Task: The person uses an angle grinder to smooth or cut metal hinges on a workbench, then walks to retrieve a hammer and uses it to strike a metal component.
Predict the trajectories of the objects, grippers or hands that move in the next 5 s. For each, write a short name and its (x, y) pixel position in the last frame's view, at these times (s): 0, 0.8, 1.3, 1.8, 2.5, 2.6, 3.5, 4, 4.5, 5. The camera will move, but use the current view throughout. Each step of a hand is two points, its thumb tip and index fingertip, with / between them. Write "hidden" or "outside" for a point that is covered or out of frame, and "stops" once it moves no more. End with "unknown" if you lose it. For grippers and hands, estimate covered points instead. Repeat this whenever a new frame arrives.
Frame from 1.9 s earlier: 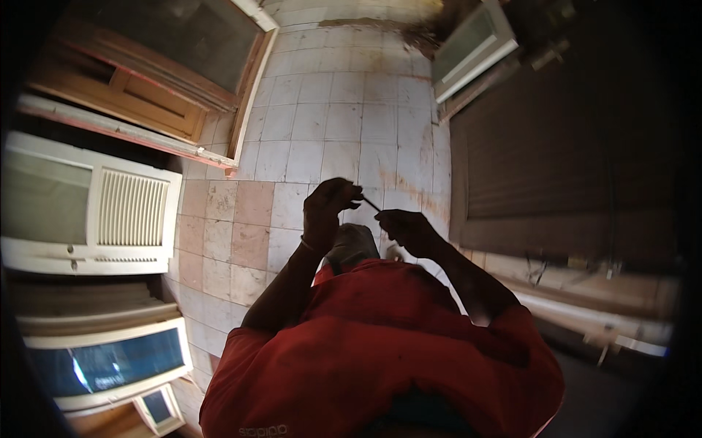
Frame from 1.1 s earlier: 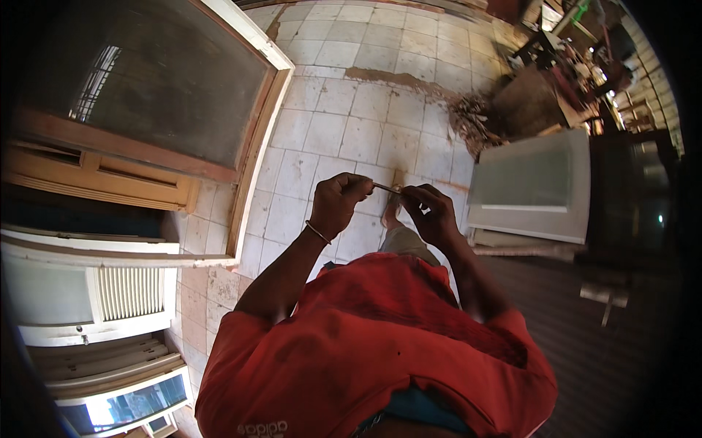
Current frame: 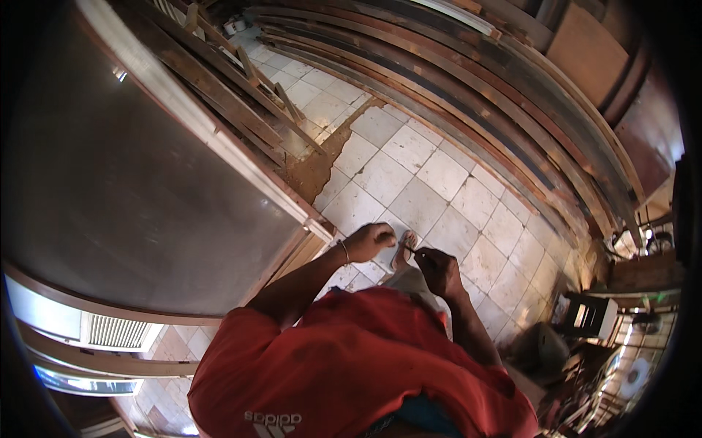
thin metal punch rod: (410, 250) (374, 58) (334, 22) (269, 13) (238, 6) (228, 7) (197, 17) (158, 36) hidden hidden
left hand: (392, 242)/(390, 242) (316, 72)/(318, 79) (293, 38)/(294, 45) (246, 37)/(248, 41) (215, 28)/(217, 31) (211, 29)/(213, 31) (180, 29)/(182, 32) (168, 33)/(170, 34) (157, 36)/(159, 38) (147, 41)/(148, 43)
right hand: (421, 258)/(419, 257) (375, 59)/(375, 58) (334, 24)/(335, 25) (268, 14)/(271, 15) (236, 7)/(239, 8) (226, 8)/(229, 9) (195, 18)/(199, 18) (159, 35)/(160, 36) (152, 49)/(151, 47) (150, 35)/(149, 40)

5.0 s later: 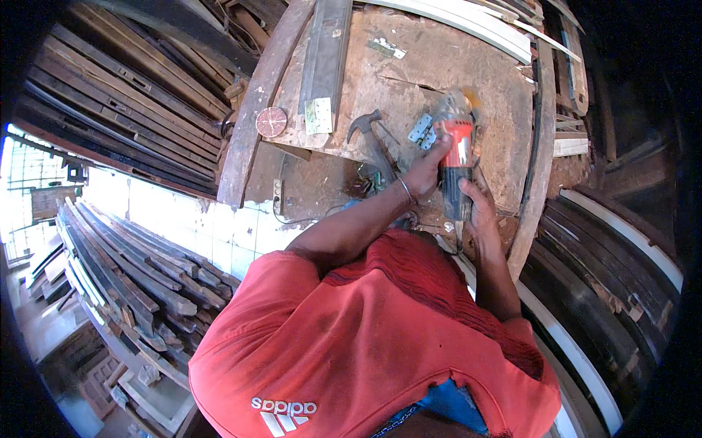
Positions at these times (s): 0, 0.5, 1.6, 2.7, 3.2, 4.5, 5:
red and black angle grinder: (456, 151) (422, 143) (350, 127) (357, 119) (357, 121) (341, 135) (338, 134)
left hand: (443, 138)/(462, 148) (393, 128)/(427, 127) (314, 91)/(369, 101) (323, 82)/(379, 92) (322, 83)/(378, 93) (302, 97)/(366, 100) (302, 98)/(365, 101)
right hand: (464, 179)/(462, 160) (430, 178)/(437, 139) (416, 109)/(418, 104) (418, 106)/(420, 105) (420, 105)/(423, 94) (407, 112)/(414, 103) (408, 118)/(413, 110)

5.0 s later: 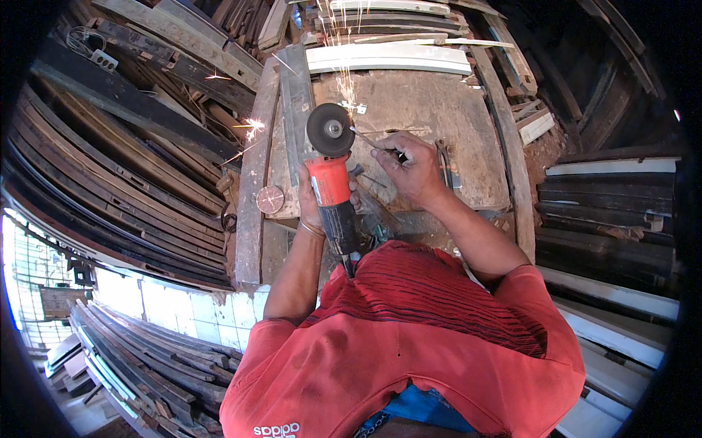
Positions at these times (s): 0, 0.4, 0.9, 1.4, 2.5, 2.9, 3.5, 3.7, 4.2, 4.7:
red and black angle grinder: (331, 187) (330, 187) (329, 186) (331, 184) (333, 180) (335, 179) (341, 178) (343, 178) (384, 157) (475, 165)
left hand: (295, 165)/(345, 155) (300, 165)/(342, 155) (306, 167)/(340, 164) (309, 163)/(344, 158) (313, 161)/(345, 158) (313, 162)/(344, 162) (319, 161)/(350, 161) (322, 160)/(355, 160) (360, 141)/(386, 149) (408, 208)/(406, 203)
right hand: (382, 155)/(384, 148) (381, 149)/(379, 142) (375, 151)/(375, 146) (378, 147)/(378, 141) (381, 149)/(379, 139) (383, 147)/(383, 137) (386, 144)/(385, 137) (389, 146)/(390, 139) (392, 193)/(396, 178) (467, 194)/(478, 185)

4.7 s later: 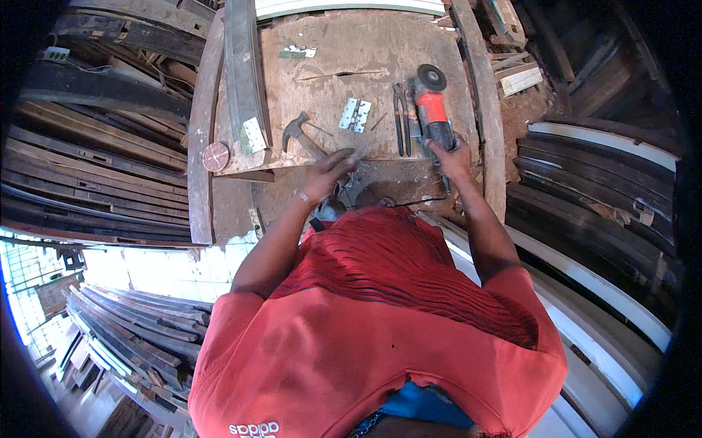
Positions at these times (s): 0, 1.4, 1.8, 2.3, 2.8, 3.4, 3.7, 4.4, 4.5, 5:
thin metal punch rod: hidden (208, 140) (229, 108) (237, 109) (241, 109) (240, 110) (240, 108) (225, 113) (216, 112) (234, 116)
claw hammer with wooden handle: (308, 143) (310, 141) (312, 140) (298, 129) (242, 91) (223, 97) (210, 103) (285, 130) (284, 131) (269, 113)
left hand: (352, 161)/(353, 153) (222, 131)/(224, 128) (231, 107)/(231, 102) (241, 108)/(242, 100) (245, 112)/(246, 107) (244, 112)/(243, 111) (243, 114)/(245, 109) (226, 115)/(228, 112) (222, 113)/(224, 110) (237, 116)/(237, 111)
right hand: (426, 144)/(441, 135) (302, 145)/(318, 130) (315, 148)/(326, 137) (295, 131)/(301, 128) (242, 103)/(249, 96) (227, 111)/(249, 98) (221, 106)/(238, 91) (275, 140)/(287, 134) (273, 140)/(286, 136) (258, 120)/(272, 118)

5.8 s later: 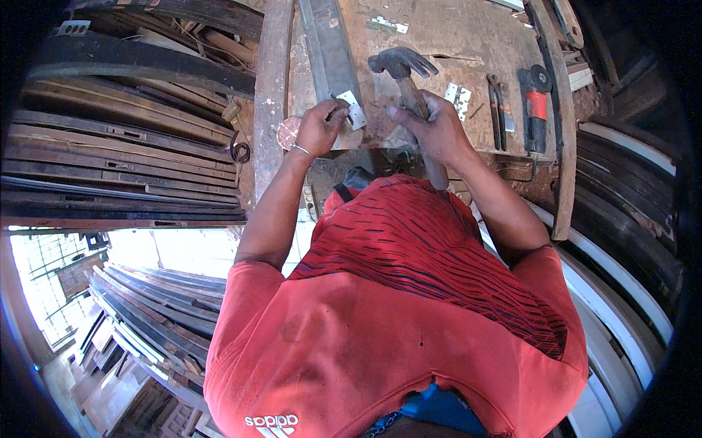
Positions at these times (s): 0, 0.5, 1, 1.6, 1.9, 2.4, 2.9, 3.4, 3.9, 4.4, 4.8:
thin metal punch rod: (337, 106) (336, 107) (337, 109) (335, 124) (331, 120) (325, 114) (328, 109) (332, 104) (321, 98) (326, 92) (344, 94)
claw hammer with wooden handle: (415, 103) (417, 105) (415, 104) (369, 103) (369, 107) (372, 123) (368, 115) (393, 97) (427, 111) stops
left hand: (345, 114)/(343, 109) (342, 114)/(341, 110) (344, 115)/(342, 111) (348, 125)/(345, 119) (347, 124)/(344, 119) (337, 124)/(334, 116) (351, 128)/(347, 121) (342, 114)/(337, 108) (336, 105)/(335, 104) (339, 100)/(340, 99) (342, 85)/(340, 83)
right hand: (392, 113)/(401, 108) (395, 115)/(404, 111) (394, 114)/(403, 110) (365, 129)/(379, 111) (368, 133)/(383, 113) (377, 147)/(393, 135) (368, 135)/(381, 122) (380, 119)/(390, 113) (429, 124)/(436, 108) (370, 119)/(372, 118) (374, 108)/(371, 105)

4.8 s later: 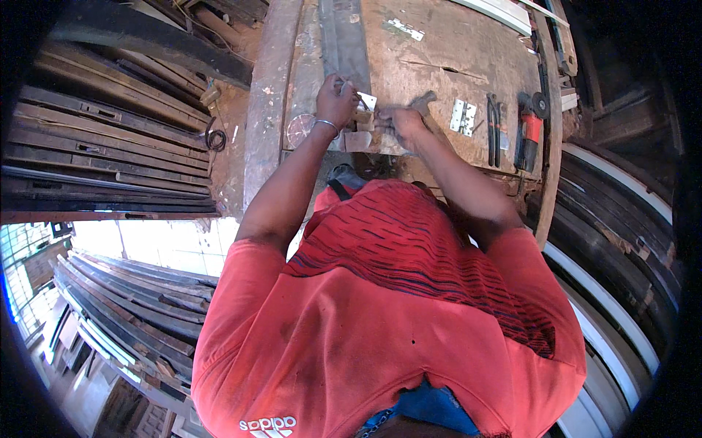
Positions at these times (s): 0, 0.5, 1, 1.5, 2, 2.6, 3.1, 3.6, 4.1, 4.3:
thin metal punch rod: (351, 93) (353, 93) (334, 87) (344, 111) (330, 112) (344, 92) (325, 101) (332, 101) (308, 100) (298, 122)
left hand: (351, 83)/(348, 81) (349, 83)/(347, 80) (342, 90)/(337, 86) (350, 110)/(345, 104) (346, 108)/(342, 104) (352, 96)/(348, 91) (334, 97)/(329, 93) (340, 99)/(337, 94) (317, 102)/(317, 98) (299, 122)/(306, 115)
right hand: (379, 111)/(374, 108) (372, 115)/(373, 114) (375, 120)/(371, 113) (373, 118)/(371, 114) (373, 112)/(372, 110) (382, 105)/(376, 106) (376, 106)/(369, 105) (369, 108)/(366, 110) (471, 92)/(470, 92) (499, 92)/(498, 93)

